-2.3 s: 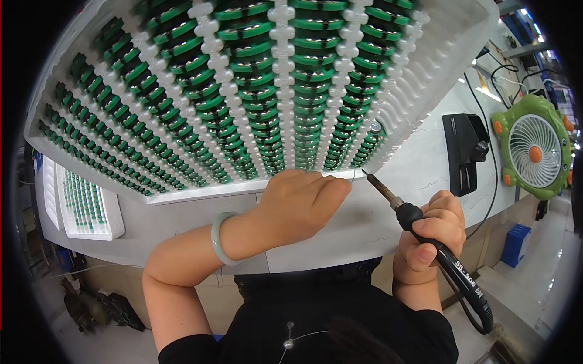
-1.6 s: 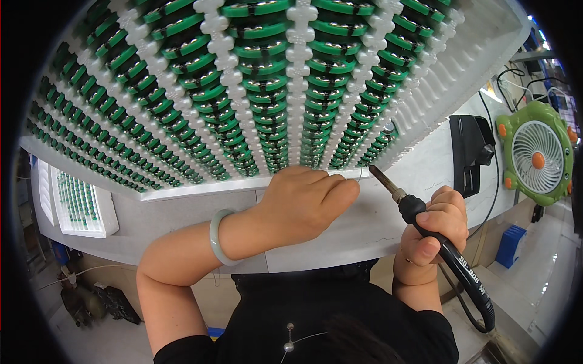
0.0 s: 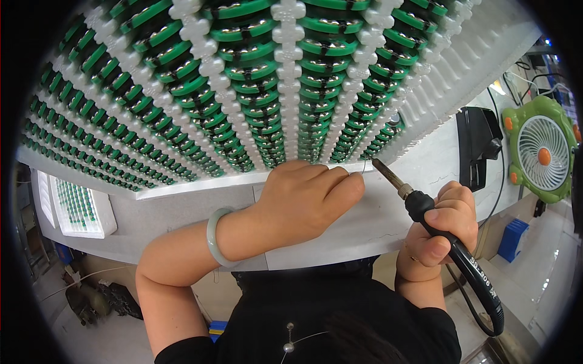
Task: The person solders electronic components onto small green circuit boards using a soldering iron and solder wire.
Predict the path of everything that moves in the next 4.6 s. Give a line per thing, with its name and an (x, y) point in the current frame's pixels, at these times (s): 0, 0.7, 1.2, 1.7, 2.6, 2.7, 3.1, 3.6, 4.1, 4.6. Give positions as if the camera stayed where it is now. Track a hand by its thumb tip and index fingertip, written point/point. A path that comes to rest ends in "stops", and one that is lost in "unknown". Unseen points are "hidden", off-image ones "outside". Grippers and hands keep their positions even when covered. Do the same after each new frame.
black soldering iron: hidden (517, 230) (430, 261) (485, 242) (468, 243) (466, 237) (448, 232) (435, 216) (433, 213) (439, 242)
thin solder wire: (363, 170) (370, 215) (378, 253) (372, 239) (361, 214) (364, 206) (366, 203) (362, 202) (362, 203) (341, 204)
left hand: (341, 186)/(355, 179) (357, 223)/(356, 215) (367, 263)/(365, 253) (304, 210)/(298, 213) (333, 229)/(323, 257) (343, 221)/(330, 249) (342, 216)/(332, 241) (340, 220)/(327, 244) (339, 222)/(328, 242) (326, 223)/(324, 239)

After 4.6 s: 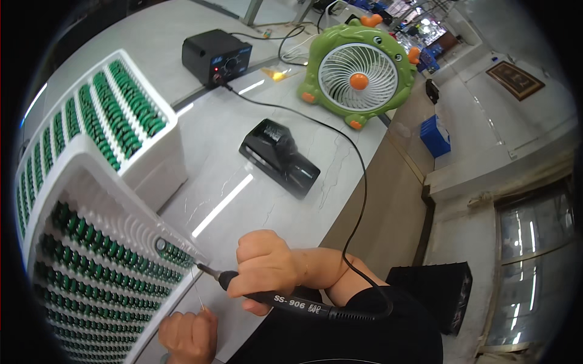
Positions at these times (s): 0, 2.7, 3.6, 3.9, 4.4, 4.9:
black soldering iron: (242, 286) (220, 270) (231, 281) (227, 281) (221, 279) (220, 280)
right hand: (240, 303)/(242, 288) (230, 300)/(228, 267) (244, 310)/(245, 277) (240, 311)/(241, 278) (233, 311)/(235, 275) (231, 309)/(230, 276)

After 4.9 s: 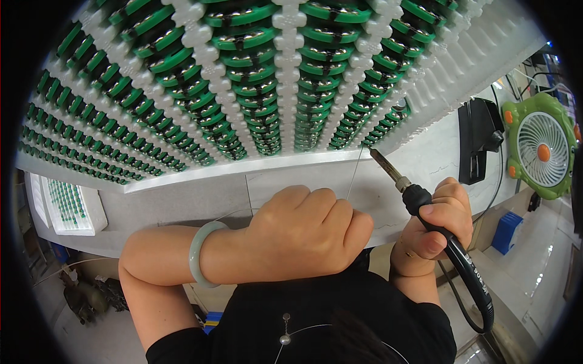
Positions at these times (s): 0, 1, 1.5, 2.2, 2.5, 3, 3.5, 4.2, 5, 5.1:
black soldering iron: (424, 207) (439, 221) (435, 210) (433, 203) (432, 202) (432, 203) (433, 206) (460, 229) (516, 202) (520, 212)
thin solder wire: (351, 188) (358, 188) (361, 186) (361, 185) (360, 185) (361, 184) (361, 183) (359, 190) (376, 228) (374, 230)
left hand: (330, 216)/(324, 232) (335, 209)/(335, 223) (339, 208)/(338, 221) (340, 209)/(340, 220) (339, 211)/(339, 222) (339, 212)/(340, 221) (340, 211)/(339, 222) (339, 214)/(336, 226) (330, 245)/(334, 250) (329, 246)/(332, 252)
right hand: (425, 254)/(425, 208) (446, 269)/(444, 223) (439, 255)/(437, 212) (435, 247)/(434, 206) (433, 247)/(433, 203) (442, 252)/(435, 211) (442, 249)/(435, 208) (464, 275)/(456, 227) (511, 202)/(516, 190) (518, 216)/(519, 201)

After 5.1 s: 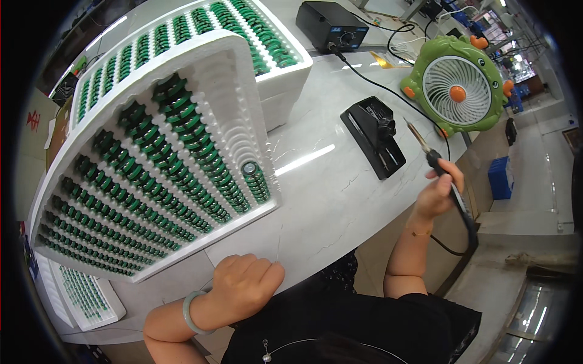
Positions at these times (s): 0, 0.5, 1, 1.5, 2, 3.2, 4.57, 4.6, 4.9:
black soldering iron: (440, 167) (440, 163) (411, 122) (400, 131) stops
thin solder wire: (277, 254) (242, 299) (218, 329) (169, 348) (101, 362) stops
partly filled white tray of green boards: (157, 185) (157, 185) (157, 185) (157, 185) (151, 190) (75, 284) (73, 278) (71, 278) (65, 293)
left hand: (265, 277)/(264, 279) (264, 296)/(258, 295) (220, 338)/(216, 331) outside (111, 268)/(105, 242) (63, 307)/(67, 304) (47, 288)/(45, 284) (45, 279)/(43, 273) (61, 158)/(77, 147)
right hand: (442, 172)/(437, 158) (449, 165)/(442, 155) (413, 121)/(409, 111) (358, 158)/(353, 151) (294, 147)/(276, 125) (93, 293)/(102, 267) (137, 294)/(135, 266) (136, 281)/(136, 252) outside/(285, 7)

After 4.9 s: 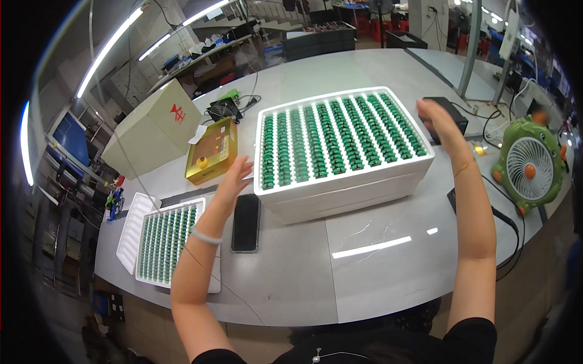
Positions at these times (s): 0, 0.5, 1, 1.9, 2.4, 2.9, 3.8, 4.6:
full white tray of green boards: (337, 139) (359, 139) (357, 172) (351, 192) (372, 198) (329, 176) (338, 187) (344, 192)
left hand: (236, 159)/(247, 159) (250, 132)/(277, 142) (255, 220)/(249, 184) (267, 215)/(236, 183) (431, 174)/(408, 132) (283, 122)/(285, 117) (298, 259)/(299, 230) (259, 266)/(255, 247)
right hand: (419, 103)/(413, 108) (412, 111)/(392, 120) (434, 183)/(430, 149) (444, 180)/(431, 167) (455, 192)/(438, 175) (449, 209)/(447, 193) (379, 96)/(370, 87) (441, 155)/(444, 126)

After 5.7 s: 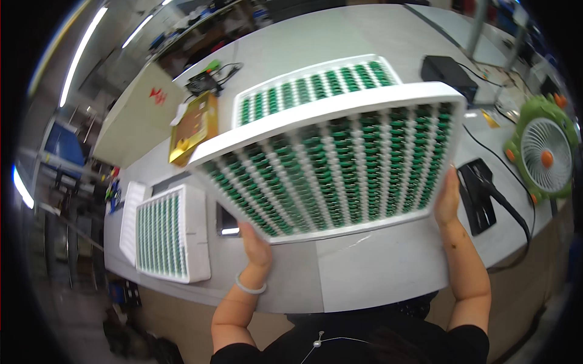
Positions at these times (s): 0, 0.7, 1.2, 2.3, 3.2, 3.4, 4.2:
full white tray of green boards: (337, 168) (334, 170) (335, 168) (335, 171) (371, 165) (334, 169) (370, 166)
left hand: (243, 223)/(243, 204) (219, 173)/(199, 149) (223, 171)/(207, 139) (214, 177)/(207, 172) (212, 198)/(206, 191) (216, 193)/(212, 187) (213, 204)/(204, 196)
right hand: (451, 168)/(438, 150) (468, 167)/(451, 153) (474, 170)/(458, 156) stops

